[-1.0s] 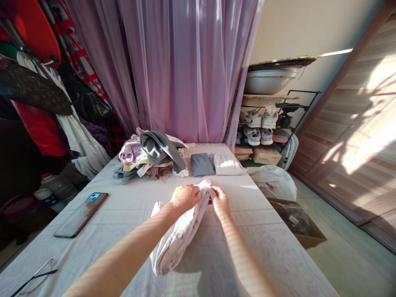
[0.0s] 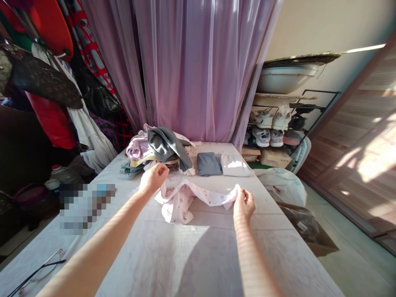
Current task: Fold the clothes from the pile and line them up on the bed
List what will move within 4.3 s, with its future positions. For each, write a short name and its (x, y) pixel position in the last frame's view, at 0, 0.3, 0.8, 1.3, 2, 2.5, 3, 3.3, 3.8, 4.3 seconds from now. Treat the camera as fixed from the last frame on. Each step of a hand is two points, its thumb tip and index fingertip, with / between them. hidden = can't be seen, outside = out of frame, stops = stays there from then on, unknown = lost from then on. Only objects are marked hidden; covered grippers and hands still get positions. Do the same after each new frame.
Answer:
pale pink patterned pants: (187, 196) (190, 198) (187, 199) (187, 197) (186, 197) (187, 152) (189, 197) (190, 202) (191, 210) (202, 201)
dark gray garment with lace cuffs: (167, 145) (167, 143) (170, 140) (164, 145) (159, 142) stops
left hand: (167, 172)/(167, 172) (178, 169)/(186, 157) (175, 127)/(172, 126) (167, 142)/(163, 137) (159, 196)/(160, 192) (131, 122)/(134, 112) (193, 213)/(193, 207) (182, 177)/(177, 174) (183, 172)/(181, 175) (154, 197)/(152, 201)
right hand: (241, 190)/(238, 192) (234, 192)/(231, 194) (230, 193)/(228, 194) (229, 192)/(226, 193) (226, 192)/(227, 187) (256, 144)/(259, 140) (226, 195)/(224, 191) (216, 202)/(213, 199) (200, 211)/(198, 200) (230, 197)/(229, 191)

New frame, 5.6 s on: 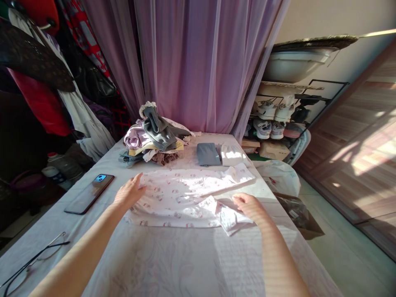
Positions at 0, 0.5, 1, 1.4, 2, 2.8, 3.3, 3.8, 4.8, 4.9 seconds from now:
pale pink patterned pants: (183, 198) (185, 199) (181, 198) (181, 194) (181, 193) (184, 193) (180, 190) (183, 196) (175, 204) (174, 202)
left hand: (144, 187)/(141, 175) (160, 184)/(162, 177) (149, 175)/(147, 171) (142, 170)/(139, 170) (152, 194)/(151, 193) (145, 211)/(146, 211) (146, 199)/(145, 201) (137, 206)/(133, 210) (146, 169)/(143, 174) (146, 167)/(143, 170)
right hand: (232, 199)/(231, 198) (247, 171)/(252, 171) unknown

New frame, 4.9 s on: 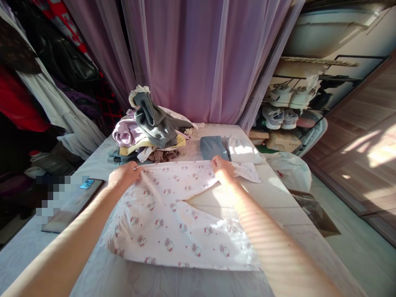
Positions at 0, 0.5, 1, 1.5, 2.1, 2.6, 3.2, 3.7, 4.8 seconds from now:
pale pink patterned pants: (176, 208) (184, 215) (188, 216) (188, 215) (187, 214) (183, 213) (187, 212) (190, 211) (181, 212)
left hand: (141, 169)/(138, 171) (186, 195)/(190, 186) (190, 194)/(192, 181) (191, 196)/(193, 182) (192, 195)/(193, 182) (193, 194)/(193, 182) (191, 193)/(193, 181) (179, 194)/(181, 185) (128, 196)/(122, 200)
right hand: (215, 161)/(213, 161) (243, 164)/(244, 162) (257, 162)/(259, 164) (248, 150)/(248, 146) (216, 170)/(211, 167) (209, 155)/(207, 158) (213, 179)/(209, 173) (267, 204)/(264, 202) (276, 207)/(274, 204)

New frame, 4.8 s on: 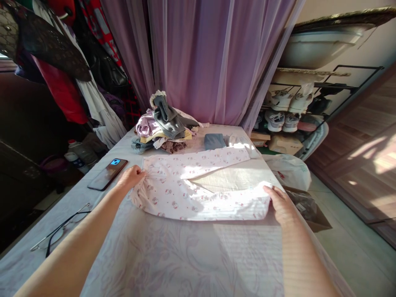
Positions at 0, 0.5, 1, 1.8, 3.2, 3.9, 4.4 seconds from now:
left hand: (145, 172)/(140, 175) (144, 170)/(140, 169) (149, 160)/(143, 167) (145, 159)/(142, 158) (145, 156)/(144, 159) stops
right hand: (261, 187)/(261, 187) (261, 185)/(263, 185) (212, 163)/(209, 163) (193, 151)/(193, 155) (189, 155)/(189, 158) (191, 156)/(190, 158) (193, 150)/(193, 153)

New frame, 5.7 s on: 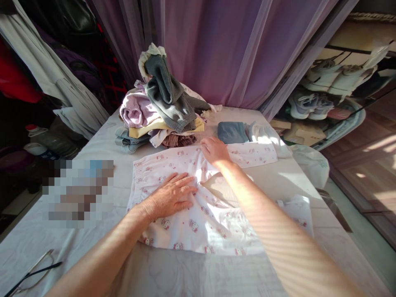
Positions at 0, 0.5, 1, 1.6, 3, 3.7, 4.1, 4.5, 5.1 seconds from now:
pale pink patterned pants: (199, 196) (203, 195) (203, 195) (204, 191) (199, 197) (201, 205) (201, 202) (200, 194) (196, 190)
left hand: (191, 204)/(197, 192) (189, 203)/(199, 189) (188, 194)/(199, 185) (195, 185)/(203, 179) (140, 212)/(134, 201) (122, 211)/(125, 195) (164, 239)/(167, 218) (168, 242)/(168, 226) (161, 208)/(161, 204)
right hand: (203, 148)/(200, 147) (216, 168)/(211, 172) (207, 189)/(203, 184) (209, 204)/(213, 209) (292, 212)/(291, 211) (322, 237)/(311, 223) (309, 228)/(300, 219) unknown

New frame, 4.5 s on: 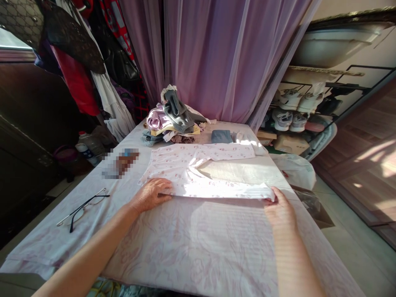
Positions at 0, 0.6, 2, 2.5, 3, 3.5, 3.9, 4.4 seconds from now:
left hand: (170, 196)/(171, 190) (167, 178)/(167, 178) (163, 167)/(162, 170) (186, 157)/(188, 155) (198, 161)/(199, 154) stops

